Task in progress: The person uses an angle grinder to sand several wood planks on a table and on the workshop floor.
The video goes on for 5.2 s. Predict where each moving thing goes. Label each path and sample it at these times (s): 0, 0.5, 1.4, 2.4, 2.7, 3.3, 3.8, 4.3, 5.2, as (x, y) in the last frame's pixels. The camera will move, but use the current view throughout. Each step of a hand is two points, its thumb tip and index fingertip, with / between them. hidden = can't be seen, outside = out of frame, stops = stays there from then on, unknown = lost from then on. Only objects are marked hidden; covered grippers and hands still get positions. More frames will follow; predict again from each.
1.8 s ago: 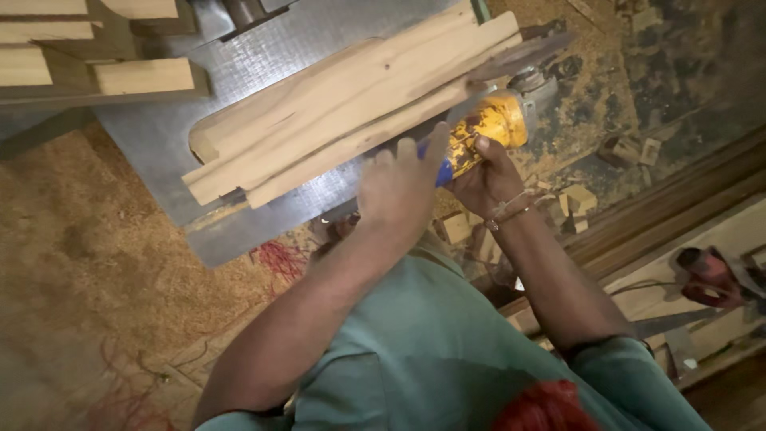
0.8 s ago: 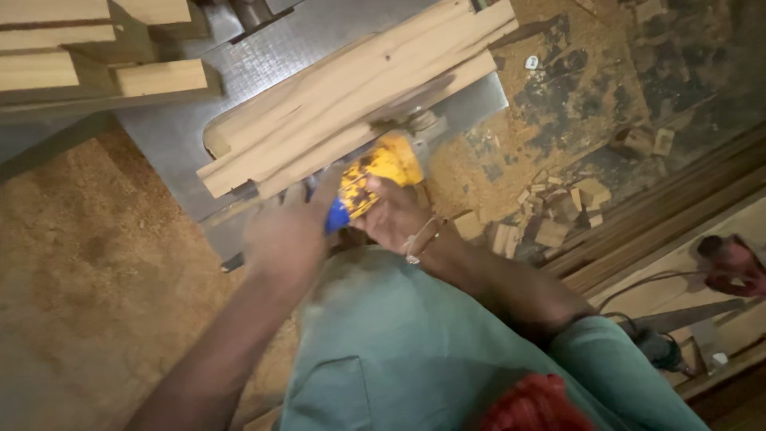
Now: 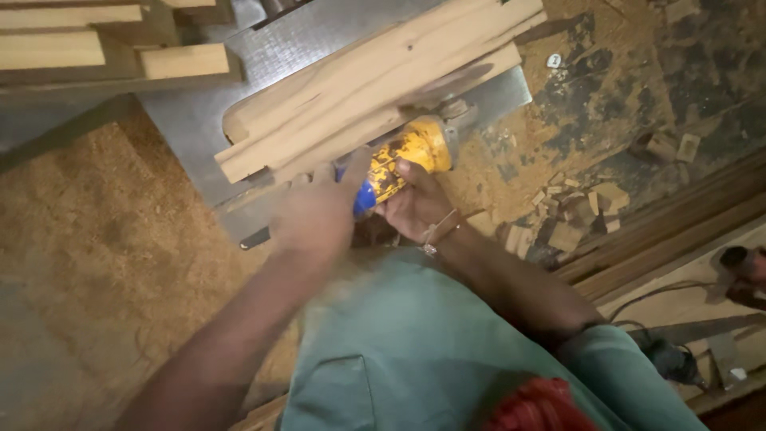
yellow angle grinder: (399, 163) (369, 169) (370, 175) (308, 202) (549, 145) (620, 178) (515, 125) (336, 177) (423, 143)
pale wood planks with tenon ends: (383, 85) (383, 85) (383, 85) (383, 85) (383, 85) (312, 118) (361, 119) stops
left hand: (343, 199)/(359, 150) (316, 217)/(330, 154) (317, 223)/(330, 168) (289, 281)/(256, 215) (403, 237)/(385, 186) (319, 176)/(260, 124) (392, 228)/(381, 192) (342, 177)/(360, 160) (430, 140)/(449, 135)
right hand: (402, 161)/(384, 158) (370, 170)/(353, 154) (374, 183)/(350, 167) (316, 225)/(299, 203) (556, 153)/(526, 117) (620, 172)/(580, 135) (504, 163)/(507, 131) (345, 222)/(324, 158) (430, 174)/(432, 115)

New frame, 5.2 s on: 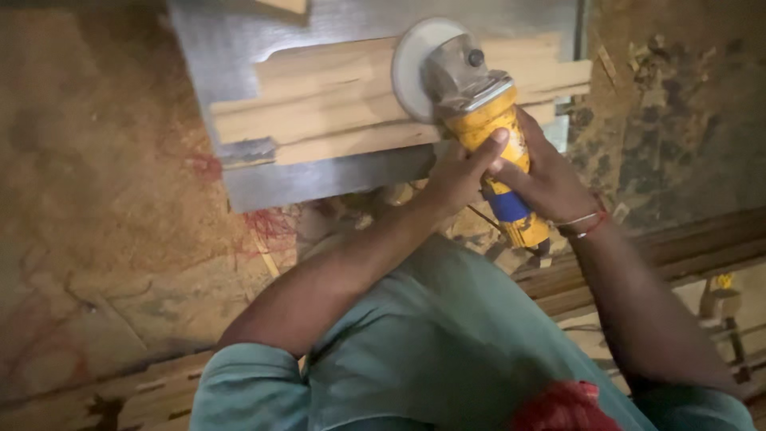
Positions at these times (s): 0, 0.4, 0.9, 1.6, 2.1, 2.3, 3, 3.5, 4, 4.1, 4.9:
yellow angle grinder: (488, 134) (608, 131) (528, 146) (347, 133) (530, 130) (596, 125) (463, 152) (322, 161) (466, 137) (515, 125) (458, 168)
left hand: (502, 133)/(508, 133) (631, 131)/(622, 138) (540, 150)/(546, 138) (342, 136)/(356, 124) (540, 132)/(534, 134) (615, 126)/(606, 125) (469, 157)/(472, 151) (318, 167)/(346, 164) (470, 144)/(473, 134) (530, 129)/(532, 116) (463, 174)/(470, 166)
right hand: (495, 168)/(503, 108) (612, 151)/(625, 116) (528, 177)/(541, 122) (355, 168)/(360, 97) (534, 159)/(548, 101) (597, 151)/(616, 104) (465, 185)/(475, 120) (330, 194)/(336, 120) (466, 171)/(482, 104) (512, 157)/(526, 101) (456, 200)/(464, 139)

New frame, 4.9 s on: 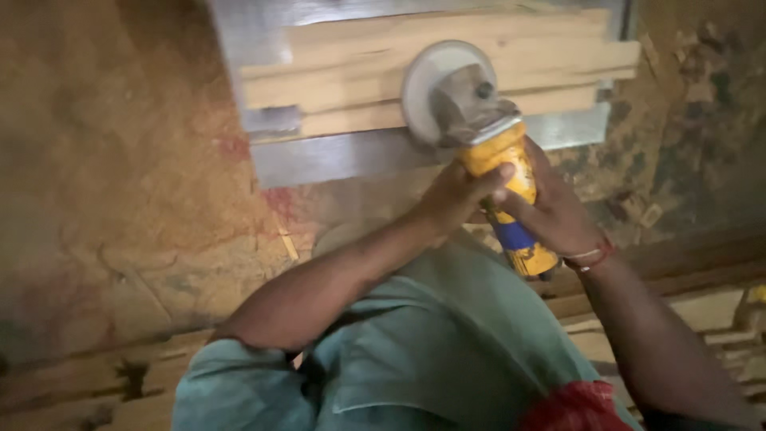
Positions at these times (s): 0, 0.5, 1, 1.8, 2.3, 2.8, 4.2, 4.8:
yellow angle grinder: (500, 162) (418, 148) (655, 169) (687, 206) (685, 223) (607, 173) (623, 155) (444, 139)
pale wood planks with tenon ends: (443, 72) (443, 72) (443, 72) (376, 49) (394, 24) (428, 81) stops
left hand: (506, 168)/(511, 161) (423, 158)/(436, 152) (683, 180)/(669, 169) (371, 116)/outside (397, 16)/outside (533, 198)/(512, 194) (652, 174)/(644, 149) (458, 158)/(463, 133)
right hand: (496, 194)/(510, 132) (423, 189)/(442, 111) (647, 194)/(665, 161) (678, 227)/(650, 211) (670, 246)/(654, 218) (577, 214)/(611, 154) (591, 198)/(626, 125) (447, 198)/(465, 94)

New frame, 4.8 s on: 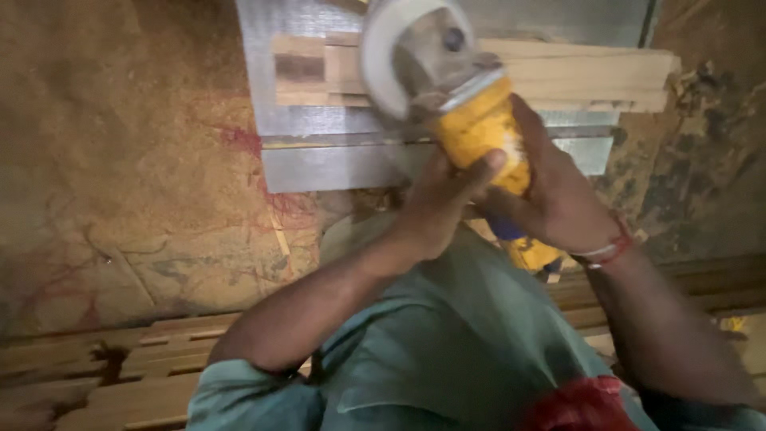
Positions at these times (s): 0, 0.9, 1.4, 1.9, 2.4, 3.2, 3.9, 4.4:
yellow angle grinder: (482, 138) (621, 159) (750, 178) (535, 154) (487, 169) (732, 268) (708, 237) (703, 240)
pale wood planks with tenon ends: (473, 74) (473, 74) (473, 74) (473, 74) (473, 74) (473, 74) (406, 49) (409, 14)
left hand: (498, 157)/(498, 133) (641, 181)/(633, 157) outside/(761, 179) (553, 178)/(544, 147) (499, 192)/(496, 154) (554, 190)/(560, 159) (414, 76)/(383, 8) (422, 56)/outside
right hand: (482, 198)/(509, 94) (601, 211)/(636, 127) (729, 209)/outside (524, 204)/(550, 116) (478, 224)/(506, 123) (725, 286)/(720, 250) (683, 264)/(677, 233) (677, 268)/(679, 234)

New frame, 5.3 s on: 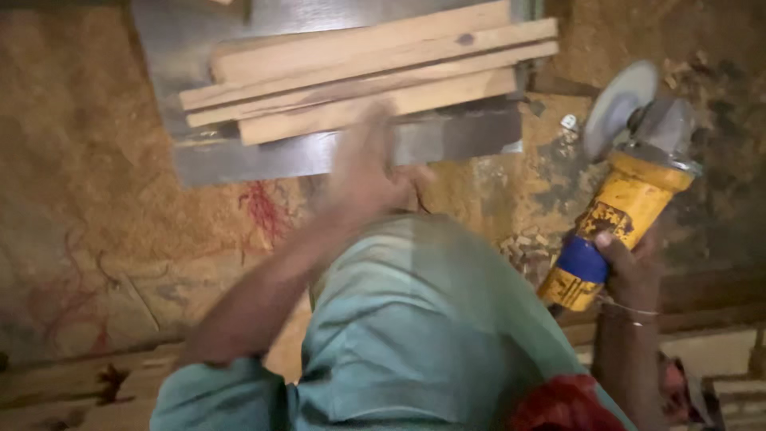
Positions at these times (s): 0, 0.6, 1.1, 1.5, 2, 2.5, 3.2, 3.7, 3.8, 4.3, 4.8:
yellow angle grinder: (622, 210) (396, 181) (391, 181) (419, 180) (501, 181) (632, 177) (457, 192) (353, 196) (381, 198) (647, 204) (753, 298)
pale wood planks with tenon ends: (373, 74) (373, 74) (373, 74) (373, 74) (373, 74) (373, 74) (373, 74) (373, 74) (373, 74) (373, 74) (501, 90)
left hand: (445, 165)/(393, 84) (419, 203)/(403, 174) (410, 197)/(399, 165) (438, 200)/(431, 181) (523, 199)/(507, 174) (659, 202)/(632, 171) (478, 218)/(470, 195) (381, 220)/(377, 208) (407, 216)/(405, 201) (672, 233)/(651, 204) (538, 147)/(552, 57)
right hand: (599, 230)/(612, 200) (411, 232)/(409, 146) (406, 227)/(404, 145) (427, 223)/(431, 140) (497, 221)/(510, 145) (605, 213)/(643, 142) (463, 236)/(474, 158) (377, 245)/(369, 160) (408, 249)/(403, 166) (632, 250)/(660, 183) (725, 316)/(764, 285)

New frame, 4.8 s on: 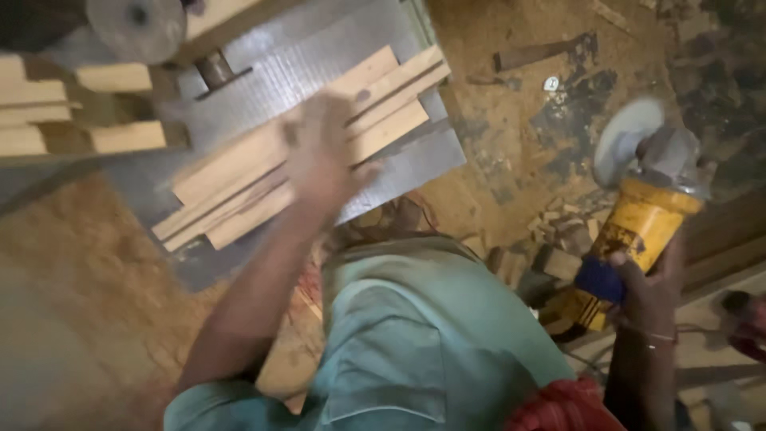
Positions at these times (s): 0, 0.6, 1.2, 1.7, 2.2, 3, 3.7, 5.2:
yellow angle grinder: (640, 227) (628, 222) (610, 193) (582, 184) (569, 191) (384, 224) (250, 252) (464, 196)
pale wood planks with tenon ends: (305, 146) (301, 132) (179, 118) (236, 143) (223, 177) (234, 144) stops
left hand: (385, 167)/(350, 96) (342, 140)/(324, 82) (159, 148)/(135, 168) (202, 171)/(204, 189) (207, 214)/(141, 174) (375, 282)/(390, 243) (262, 261)/(262, 235) (473, 198)/(459, 164)
right hand: (616, 256)/(652, 210) (609, 253)/(639, 212) (595, 223)/(621, 184) (567, 219)/(590, 168) (548, 223)/(577, 175) (396, 268)/(370, 188) (277, 293)/(252, 216) (468, 237)/(464, 166)

